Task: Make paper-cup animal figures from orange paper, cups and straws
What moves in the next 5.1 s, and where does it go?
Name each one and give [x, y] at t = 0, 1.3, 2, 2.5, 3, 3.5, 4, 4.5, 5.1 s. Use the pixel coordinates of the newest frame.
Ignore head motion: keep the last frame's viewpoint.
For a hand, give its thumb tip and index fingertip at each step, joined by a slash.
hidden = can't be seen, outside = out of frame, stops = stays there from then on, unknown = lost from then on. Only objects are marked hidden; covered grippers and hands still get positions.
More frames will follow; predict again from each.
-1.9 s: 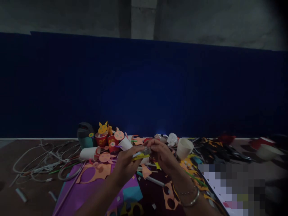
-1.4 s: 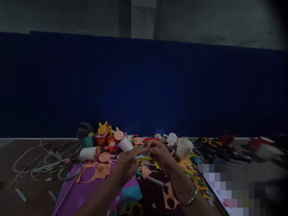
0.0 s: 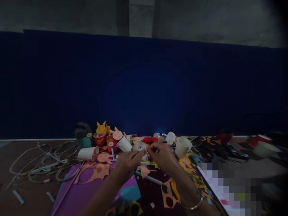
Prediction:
clear tape roll: [140, 149] [141, 151] [141, 152] [142, 150] [144, 160] [144, 159] [145, 160] stops
bunch of yellow and white straws: [136, 161] [130, 151] [130, 151] [125, 148] [129, 154] [131, 154] [132, 154] stops
left hand: [138, 159]/[145, 151] [146, 153]/[145, 150] [144, 156]/[144, 152] [141, 153]/[139, 144] [139, 158]/[140, 156] [140, 159]/[139, 159] stops
right hand: [149, 150]/[149, 154] [148, 151]/[145, 150] [147, 156]/[147, 151] [145, 157]/[143, 153] [145, 168]/[144, 160] [147, 163]/[145, 159] [147, 164]/[144, 159] stops

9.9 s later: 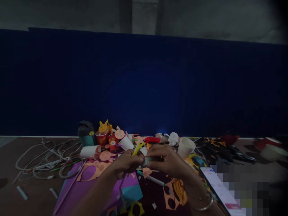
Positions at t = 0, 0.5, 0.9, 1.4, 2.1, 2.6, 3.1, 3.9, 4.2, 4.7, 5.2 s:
clear tape roll: [147, 161] [146, 160] [146, 163] [147, 162] [145, 152] [144, 155] stops
bunch of yellow and white straws: [135, 154] [132, 153] [134, 154] [134, 154] [129, 150] [130, 151] [129, 151] stops
left hand: [143, 161]/[141, 160] [142, 159]/[139, 160] [142, 162]/[142, 162] [143, 162]/[141, 160] [144, 157]/[142, 149] [146, 159]/[144, 155] [145, 158]/[142, 154] [145, 160]/[143, 155] [145, 159]/[143, 155] [142, 157]/[141, 153] [142, 157]/[141, 153]
right hand: [147, 166]/[143, 160] [148, 163]/[144, 158] [147, 168]/[142, 160] [146, 166]/[142, 163] [149, 161]/[147, 151] [149, 155]/[147, 165] [149, 156]/[147, 164] [150, 156]/[147, 167] [150, 158]/[146, 166] [149, 155]/[145, 164] [149, 161]/[144, 162]

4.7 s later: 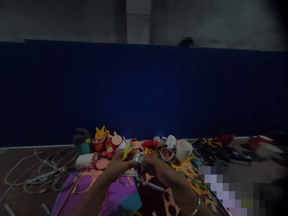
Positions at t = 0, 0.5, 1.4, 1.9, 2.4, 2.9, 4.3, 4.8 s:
clear tape roll: [140, 160] [140, 160] [138, 152] [139, 152] [139, 154] [141, 156] [139, 147] [138, 149]
bunch of yellow and white straws: [125, 156] [125, 156] [131, 164] [130, 162] [124, 155] [126, 156] [124, 154] [124, 153]
left hand: [139, 162]/[138, 158] [139, 162]/[138, 158] [133, 162]/[140, 154] [134, 161]/[140, 153] [139, 157]/[139, 155] [141, 160]/[140, 157] [139, 153]/[136, 150] [137, 152]/[134, 152]
right hand: [146, 160]/[142, 169] [146, 167]/[141, 167] [145, 152]/[145, 156] [147, 151]/[148, 154] [146, 153]/[140, 153] [146, 159]/[140, 158] [141, 153]/[135, 150] [138, 158]/[134, 155]

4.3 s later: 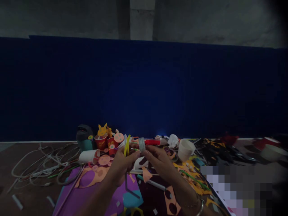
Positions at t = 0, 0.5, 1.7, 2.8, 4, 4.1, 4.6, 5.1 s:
clear tape roll: [142, 145] [141, 147] [145, 157] stops
bunch of yellow and white straws: [126, 152] [126, 151] [130, 155] [134, 157] stops
left hand: [141, 151]/[139, 148] [139, 150]/[136, 150] [142, 156]/[142, 156] [143, 163]/[143, 161] [145, 163]/[145, 160] [143, 164]/[144, 162] [140, 167]/[143, 163] [142, 166]/[145, 164]
right hand: [143, 151]/[137, 148] [141, 156]/[136, 153] [144, 159]/[142, 155] [145, 161]/[143, 155] [146, 158]/[145, 154] [145, 159]/[144, 155] [144, 159]/[143, 156] [146, 156]/[145, 156]

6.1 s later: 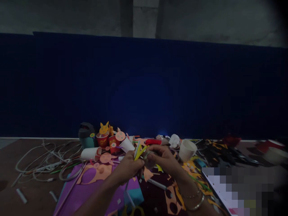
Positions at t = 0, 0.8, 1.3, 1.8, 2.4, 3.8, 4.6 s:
clear tape roll: [147, 156] [149, 157] [149, 159] [148, 159] [149, 156] [148, 155] [148, 150]
bunch of yellow and white straws: [136, 158] [132, 155] [133, 156] [133, 157] [132, 156] [132, 154] [129, 150]
left hand: [142, 164]/[145, 166] [147, 160]/[143, 155] [143, 163]/[144, 160] [145, 166]/[144, 163] [145, 162]/[145, 157] [145, 156]/[144, 157] [143, 147]/[140, 148]
right hand: [147, 156]/[145, 154] [149, 158]/[149, 154] [148, 164]/[149, 155] [147, 164]/[147, 157] [152, 154]/[150, 151] [151, 154]/[149, 152] [147, 151]/[148, 146]

